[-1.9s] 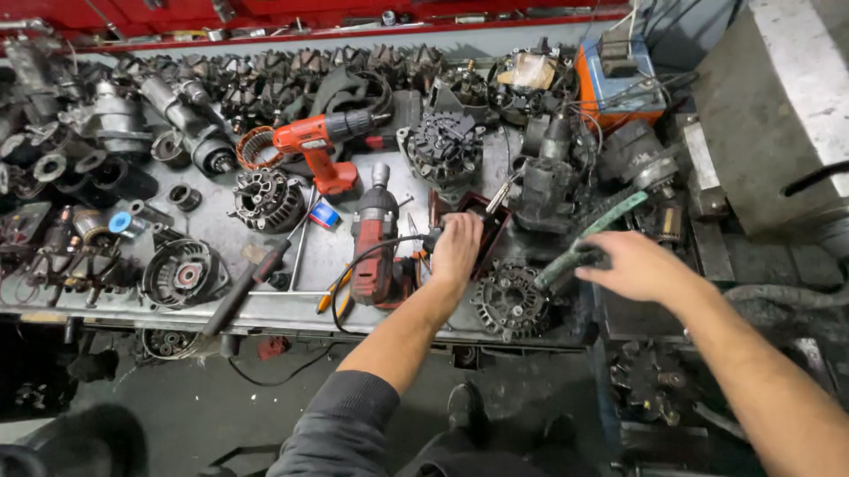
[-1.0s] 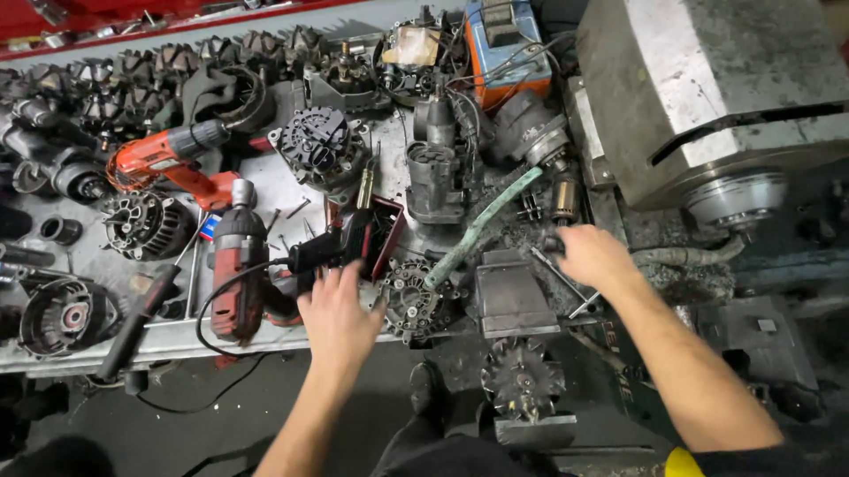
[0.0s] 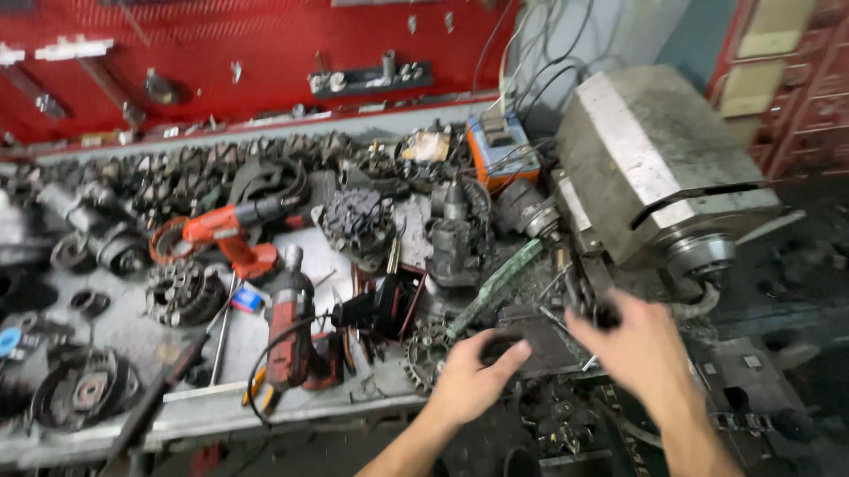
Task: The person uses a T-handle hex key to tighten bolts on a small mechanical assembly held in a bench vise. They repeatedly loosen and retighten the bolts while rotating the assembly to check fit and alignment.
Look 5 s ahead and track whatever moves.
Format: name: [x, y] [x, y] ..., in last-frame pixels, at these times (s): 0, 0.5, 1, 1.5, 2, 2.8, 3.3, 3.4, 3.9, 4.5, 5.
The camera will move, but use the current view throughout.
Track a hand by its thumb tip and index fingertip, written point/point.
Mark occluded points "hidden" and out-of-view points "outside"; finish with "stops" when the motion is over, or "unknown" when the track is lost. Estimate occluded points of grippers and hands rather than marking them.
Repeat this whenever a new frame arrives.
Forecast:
small metal bearing puller with sliding bar: [588, 302] [606, 395] outside outside [602, 444] [583, 396] [574, 390] [578, 393] [585, 394] [568, 397] [569, 396]
left hand: [525, 350]/[522, 340] [601, 388]/[607, 381] outside outside/[545, 475] [590, 442]/[604, 414] [564, 409]/[577, 373] [562, 415]/[571, 374] [563, 416]/[572, 374] [567, 419]/[574, 383] [550, 434]/[567, 354] [553, 420]/[573, 370]
right hand: [570, 321]/[597, 305] [623, 428]/[632, 410] outside outside outside/[607, 460] [572, 426]/[600, 389] [575, 426]/[597, 386] [586, 432]/[595, 391] [594, 409]/[593, 388] [582, 420]/[591, 386] [580, 422]/[585, 411]

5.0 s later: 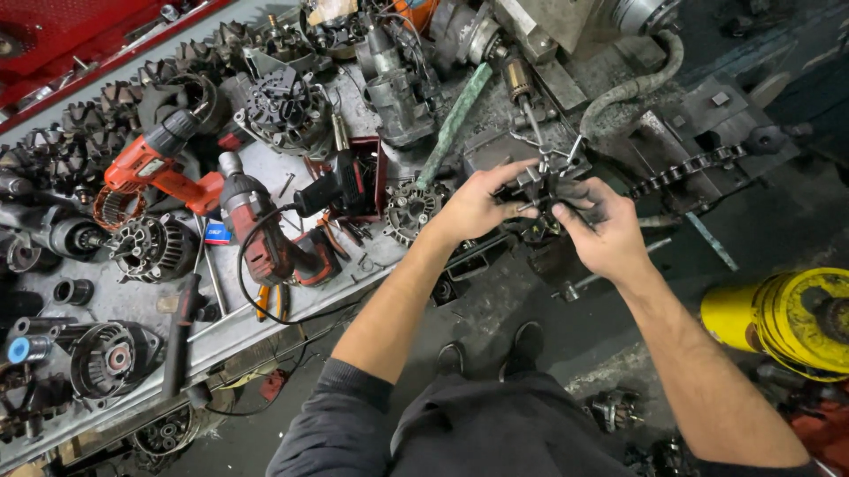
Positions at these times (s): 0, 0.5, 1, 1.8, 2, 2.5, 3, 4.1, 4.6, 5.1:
silver T-handle wrench: [550, 150] [550, 150] [543, 126] [724, 168] [764, 208] [644, 164] [650, 160] [649, 156] [647, 147] [653, 133]
left hand: [533, 216]/[541, 161] [529, 218]/[540, 167] [514, 215]/[541, 173] [531, 214]/[549, 171] [526, 212]/[545, 177] [525, 218]/[553, 179] [527, 218]/[557, 182] [530, 216]/[557, 182] [529, 216]/[556, 182] [528, 217]/[562, 170]
right hand: [558, 207]/[561, 195] [565, 197]/[567, 181] [559, 159]/[551, 148] [684, 214]/[687, 190] [716, 214]/[715, 198] [667, 157]/[654, 145] [637, 179]/[634, 170] [627, 186]/[632, 177] [625, 181]/[629, 171] [627, 169]/[625, 159]

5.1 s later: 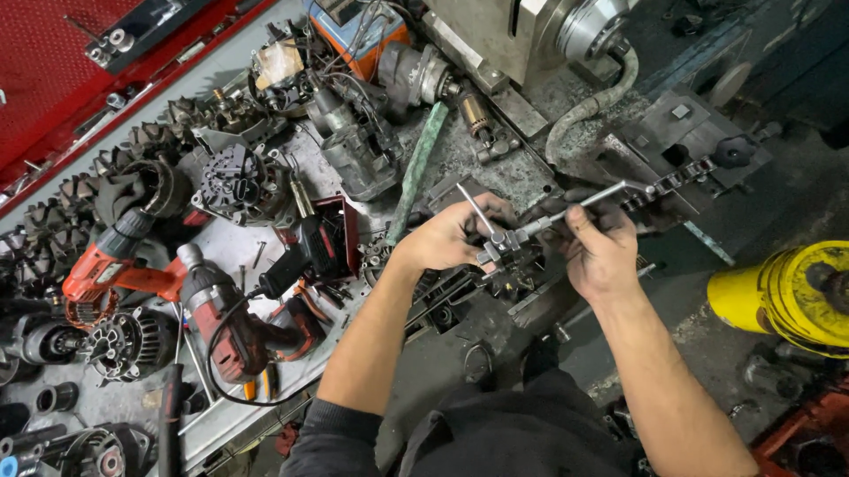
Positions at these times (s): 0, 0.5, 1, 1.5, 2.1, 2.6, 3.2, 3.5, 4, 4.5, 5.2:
silver T-handle wrench: [576, 209] [577, 210] [579, 200] [576, 202] [570, 202] [571, 202] [581, 201] [574, 192] [565, 199] [563, 211] [552, 195]
left hand: [490, 272]/[514, 217] [493, 271]/[511, 233] [497, 266]/[505, 248] [498, 268]/[511, 245] [495, 275]/[515, 239] [496, 275]/[515, 235] [517, 266]/[514, 227] [514, 262]/[510, 221] [515, 269]/[499, 239] [518, 271]/[498, 231] [514, 270]/[497, 232]
right hand: [577, 208]/[574, 197] [572, 198]/[569, 192] [575, 202]/[568, 190] [562, 207]/[566, 197] [562, 207]/[560, 195] [552, 211]/[566, 183] [560, 208]/[602, 177] [552, 205]/[607, 156] [575, 200]/[623, 146] [604, 196]/[593, 146] [596, 165]/[583, 149]

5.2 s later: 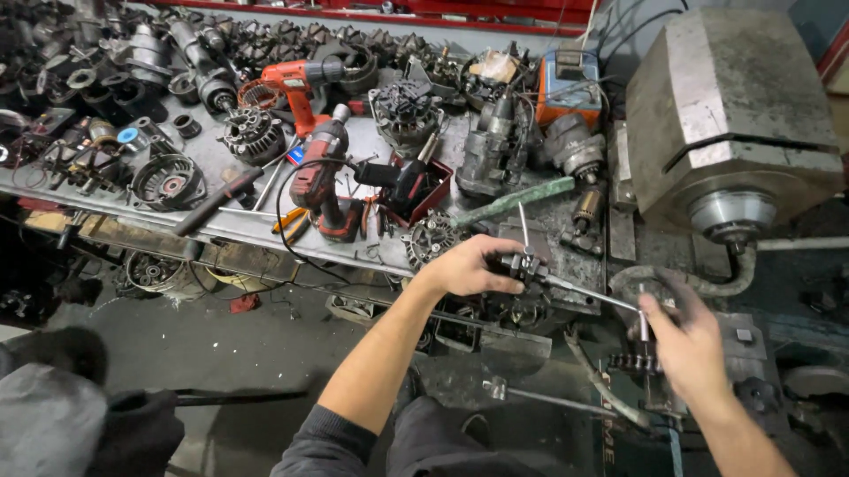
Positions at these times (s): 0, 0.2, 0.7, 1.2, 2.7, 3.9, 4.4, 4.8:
silver T-handle wrench: [594, 295] [601, 290] [597, 294] [596, 300] [587, 316] [582, 313] [580, 316] [585, 325]
left hand: [519, 291]/[533, 262] [521, 292]/[533, 256] [520, 291]/[530, 254] [521, 291]/[533, 258] [529, 300]/[532, 249] [527, 297]/[532, 253] [532, 304]/[532, 259] [533, 306]/[539, 263]
right hand: [645, 302]/[649, 288] [655, 323]/[656, 288] [649, 306]/[665, 275] [645, 308]/[649, 297] [639, 332]/[660, 297] [608, 309]/[602, 323] [637, 325]/[622, 309] [644, 315]/[630, 336]

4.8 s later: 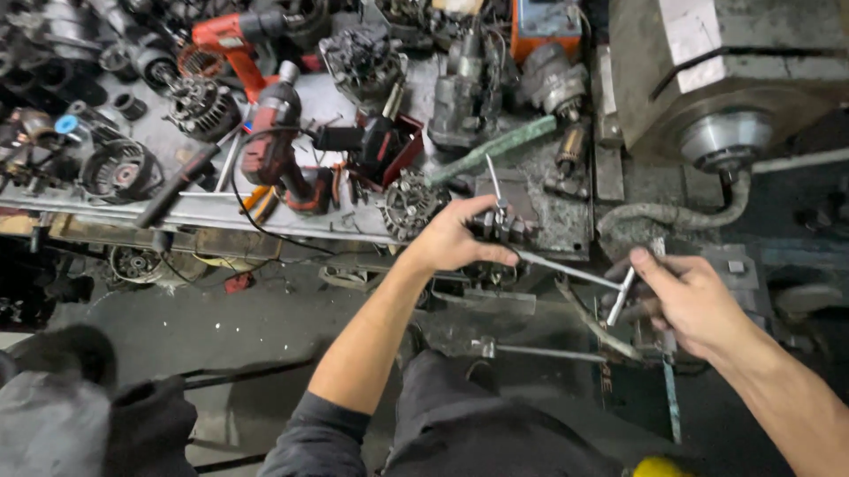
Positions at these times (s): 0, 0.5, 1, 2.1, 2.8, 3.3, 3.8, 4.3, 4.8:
small metal bearing puller with sliding bar: [499, 223] [499, 218] [504, 223] [519, 250] [480, 210] [502, 214] [504, 224] [487, 232] [506, 221]
left hand: [515, 264]/[517, 215] [513, 259]/[514, 210] [501, 261]/[523, 217] [524, 289]/[535, 249] unknown
right hand: [636, 256]/[622, 278] [613, 308]/[606, 255] [597, 278]/[593, 262] [549, 232]/[554, 212] [536, 219]/[478, 194] [534, 220]/[505, 171] [534, 261]/[523, 212] [465, 186]/[484, 164] [494, 267]/[527, 288]

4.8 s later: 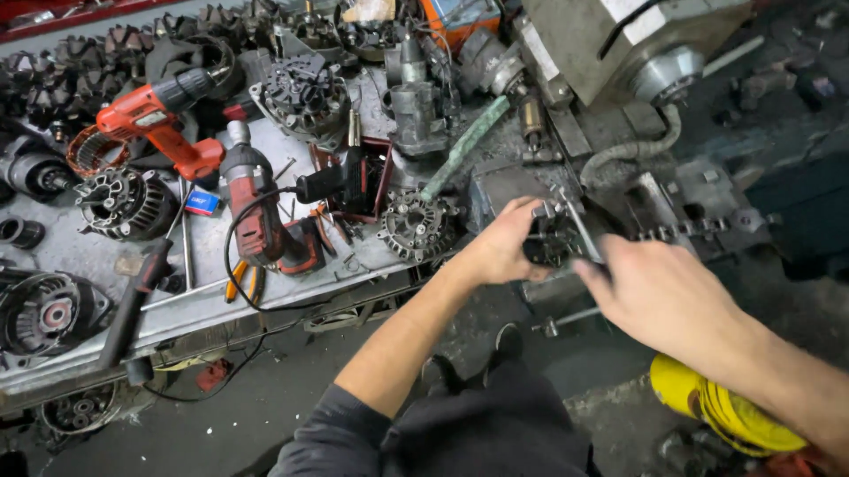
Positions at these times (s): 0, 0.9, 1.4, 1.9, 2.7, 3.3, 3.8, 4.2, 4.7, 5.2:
small metal bearing puller with sliding bar: [557, 212] [551, 211] [550, 209] [568, 204] [558, 208] [548, 221] [542, 221] [551, 214] [542, 217] [538, 215]
left hand: [544, 275]/[553, 204] [547, 279]/[543, 199] [547, 280]/[540, 200] [560, 255]/[550, 196] [553, 253]/[543, 209] [561, 249]/[550, 211] [564, 244]/[548, 212] [564, 244]/[542, 211] [523, 233]/[537, 208] [520, 226]/[530, 206]
right hand: [587, 256]/[620, 264] [581, 211]/[597, 175] [615, 215]/[569, 195] [589, 149]/[613, 129] [565, 158]/[582, 140] [596, 229]/[639, 222] [626, 227]/[575, 216] [500, 184]/[551, 171] [560, 222]/[547, 209] [555, 219]/[550, 214]

